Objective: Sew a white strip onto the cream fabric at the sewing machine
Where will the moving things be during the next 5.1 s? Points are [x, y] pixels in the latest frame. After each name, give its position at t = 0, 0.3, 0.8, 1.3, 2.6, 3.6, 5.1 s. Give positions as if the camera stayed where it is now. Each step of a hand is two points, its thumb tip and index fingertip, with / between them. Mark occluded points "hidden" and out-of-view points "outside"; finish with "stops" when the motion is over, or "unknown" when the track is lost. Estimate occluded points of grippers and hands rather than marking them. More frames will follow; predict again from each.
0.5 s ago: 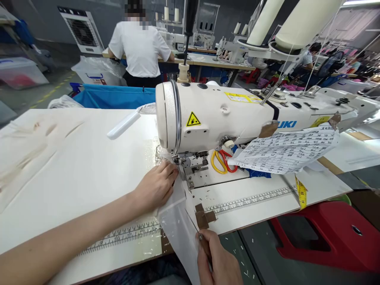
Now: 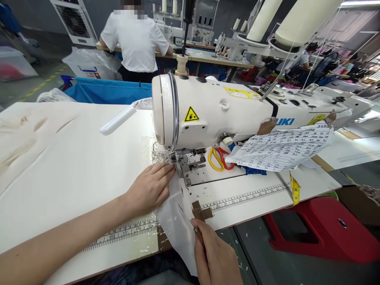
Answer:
sheer cream fabric piece: [176, 217] [177, 216] [177, 209] [173, 197] [163, 165] [160, 157] [159, 146]
wooden-handled awl: [195, 229] [194, 221] [189, 214] [182, 203] [206, 211] [206, 210] hidden
narrow white strip: [188, 204] [188, 204] [186, 198] [181, 189] [189, 212] [189, 212] hidden
left hand: [169, 183]/[177, 171] [170, 186]/[177, 172] [172, 194]/[179, 177] [170, 186]/[177, 173] [173, 191]/[179, 178] [174, 192]/[179, 177] [165, 174]/[173, 165]
right hand: [200, 237]/[189, 221] [199, 229]/[189, 214] [197, 220]/[185, 208] [190, 208]/[179, 198] [203, 214]/[196, 206] [202, 213]/[198, 204] [174, 196]/[170, 184]

